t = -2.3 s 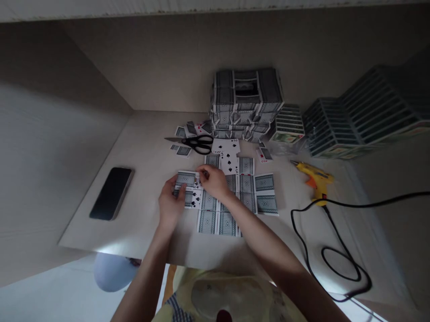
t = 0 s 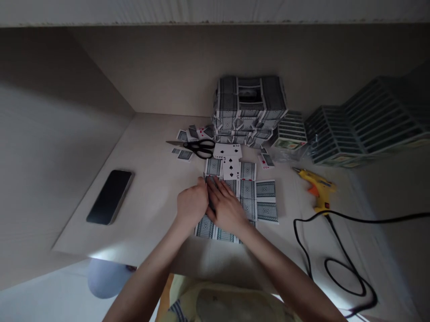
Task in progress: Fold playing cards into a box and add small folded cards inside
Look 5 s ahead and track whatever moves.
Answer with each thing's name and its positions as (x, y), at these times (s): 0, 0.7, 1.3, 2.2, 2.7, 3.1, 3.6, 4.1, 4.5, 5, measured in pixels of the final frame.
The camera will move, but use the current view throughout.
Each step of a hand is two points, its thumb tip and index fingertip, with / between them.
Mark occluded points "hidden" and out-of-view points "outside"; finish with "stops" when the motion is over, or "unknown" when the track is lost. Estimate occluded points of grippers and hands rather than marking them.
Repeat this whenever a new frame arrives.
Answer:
sheet of joined playing cards: (226, 204) (231, 209) (216, 206) (213, 203) (213, 203) (213, 203) (210, 205) (210, 205) (211, 205) (208, 210)
black-suit number playing card: (232, 168) (240, 166) (259, 174) (260, 176) (260, 176) (260, 176) (257, 173) (254, 179) (255, 179) (239, 173)
left hand: (206, 186)/(201, 187) (204, 191)/(206, 185) (202, 176)/(202, 175) (180, 196)/(174, 180) (184, 190)/(182, 178) (186, 190)/(185, 178) (173, 183)/(174, 175) (205, 165)/(205, 156) (209, 176)/(209, 167) (217, 175)/(215, 173)
right hand: (207, 208)/(205, 185) (233, 169)/(250, 159) (264, 169)/(265, 170) (249, 184)/(248, 179) (244, 185)/(242, 172) (242, 188)/(240, 174) (258, 178)/(263, 168) (251, 184)/(262, 178) (254, 185)/(259, 179) (239, 177)/(238, 175)

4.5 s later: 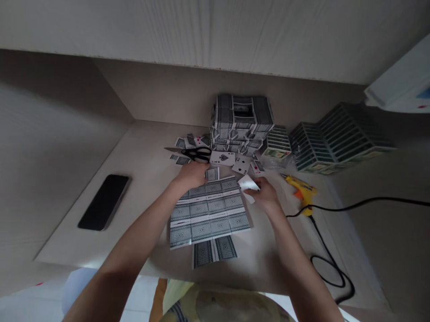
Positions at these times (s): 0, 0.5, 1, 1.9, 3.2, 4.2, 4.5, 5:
sheet of joined playing cards: (208, 209) (204, 214) (204, 214) (202, 215) (202, 217) stops
black-suit number playing card: (248, 183) (234, 178) (235, 181) (230, 180) (229, 180) (228, 180) stops
left hand: (206, 181)/(206, 173) (213, 180)/(212, 179) (213, 181)/(213, 180) (216, 180)/(214, 180) (213, 180)/(211, 175) (205, 180)/(204, 176) stops
right hand: (247, 190)/(252, 184) (234, 182)/(233, 180) (234, 182)/(232, 183) (230, 182)/(230, 183) (228, 180)/(229, 182) (229, 180)/(227, 182) (227, 179)/(225, 181) (224, 180)/(223, 182)

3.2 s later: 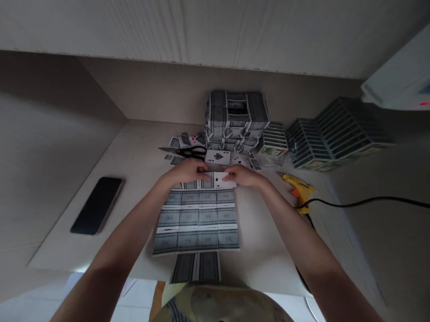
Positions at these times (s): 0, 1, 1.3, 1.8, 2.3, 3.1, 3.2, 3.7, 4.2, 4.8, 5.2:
black-suit number playing card: (224, 180) (224, 180) (223, 179) (222, 179) (221, 180) (217, 179) (216, 179) (214, 179) stops
left hand: (209, 180)/(206, 175) (200, 180)/(199, 176) (199, 179)/(198, 175) (200, 179)/(199, 176) (198, 181)/(200, 176) (208, 177)/(205, 181) (207, 177)/(205, 180) (203, 174)/(206, 179) unknown
right hand: (224, 180)/(225, 182) (225, 179)/(223, 181) (224, 179)/(221, 180) (220, 180)/(219, 181) (221, 183)/(223, 179) (218, 179)/(218, 180) (217, 182)/(216, 183) (201, 199)/(207, 183) (212, 177)/(212, 175) (213, 182)/(213, 181) (214, 186)/(215, 185)

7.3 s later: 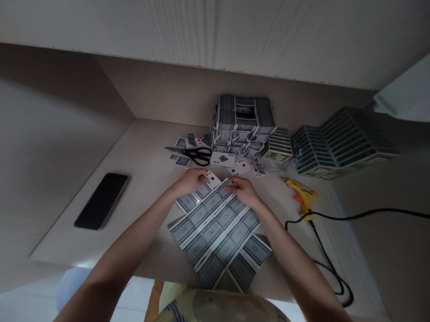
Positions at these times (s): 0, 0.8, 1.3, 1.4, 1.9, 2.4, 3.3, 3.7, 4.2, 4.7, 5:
sheet of joined playing cards: (213, 226) (216, 227) (217, 227) (217, 227) (219, 227) (218, 228) (219, 231) stops
black-suit number playing card: (212, 180) (214, 179) (214, 179) (214, 179) (215, 179) (216, 180) (220, 183) (219, 185) (218, 185) (219, 187) (221, 186)
left hand: (210, 179)/(207, 183) (211, 176)/(206, 177) (210, 176)/(206, 176) (210, 176)/(206, 176) (211, 176)/(208, 177) (212, 178)/(208, 178) (214, 185)/(217, 184) (212, 186)/(215, 189) (211, 185)/(218, 185) (211, 187)/(217, 188) (217, 187)/(219, 189)
right hand: (226, 188)/(224, 186) (225, 177)/(227, 180) (226, 177)/(229, 179) (226, 176)/(229, 179) (228, 175)/(231, 177) (229, 176)/(230, 179) (228, 189)/(223, 188) (225, 189)/(224, 192) (230, 181)/(228, 190) (229, 186)/(227, 188) (229, 186)/(226, 188)

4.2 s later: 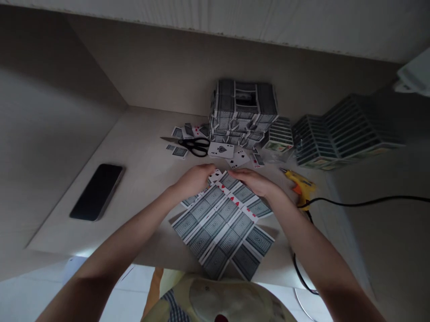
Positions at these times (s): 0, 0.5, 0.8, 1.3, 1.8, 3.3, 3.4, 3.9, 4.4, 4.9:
black-suit number playing card: (216, 176) (217, 178) (219, 177) (220, 179) (221, 181) (222, 182) (222, 182) (220, 181) (222, 183) hidden
left hand: (209, 177)/(216, 176) (209, 179)/(215, 179) (215, 178)/(216, 180) (216, 178)/(215, 183) (214, 179)/(216, 181) (216, 183)/(220, 183) (215, 182)/(219, 184) (214, 182)/(218, 183) (215, 185)/(216, 186) (207, 184)/(209, 185)
right hand: (228, 172)/(226, 182) (227, 177)/(225, 179) (227, 177)/(224, 179) (226, 179)/(226, 183) (220, 190)/(226, 188) (223, 189)/(226, 185) (224, 188)/(226, 185) (225, 186)/(225, 185) (224, 188)/(226, 184) (229, 189)/(230, 190)

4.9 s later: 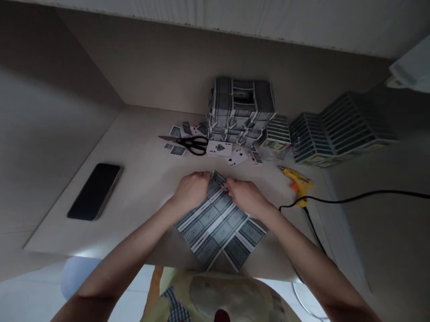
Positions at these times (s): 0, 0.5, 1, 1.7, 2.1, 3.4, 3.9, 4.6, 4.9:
sheet of joined playing cards: (212, 217) (213, 219) (213, 220) (210, 198) (209, 198) (207, 197) (211, 201) (207, 214) (204, 213)
left hand: (205, 182)/(207, 183) (210, 180)/(208, 184) (210, 180)/(209, 186) (217, 201)/(219, 187) (217, 200)/(220, 186) (217, 199)/(220, 184) (211, 183)/(210, 163) (205, 178)/(209, 171) (197, 176)/(199, 175)
right hand: (228, 187)/(228, 188) (229, 187)/(227, 194) (228, 187)/(228, 197) (235, 178)/(234, 181) (234, 177)/(232, 180) (225, 198)/(228, 172) (227, 183)/(221, 166) (230, 167)/(228, 164) (230, 162)/(240, 151)

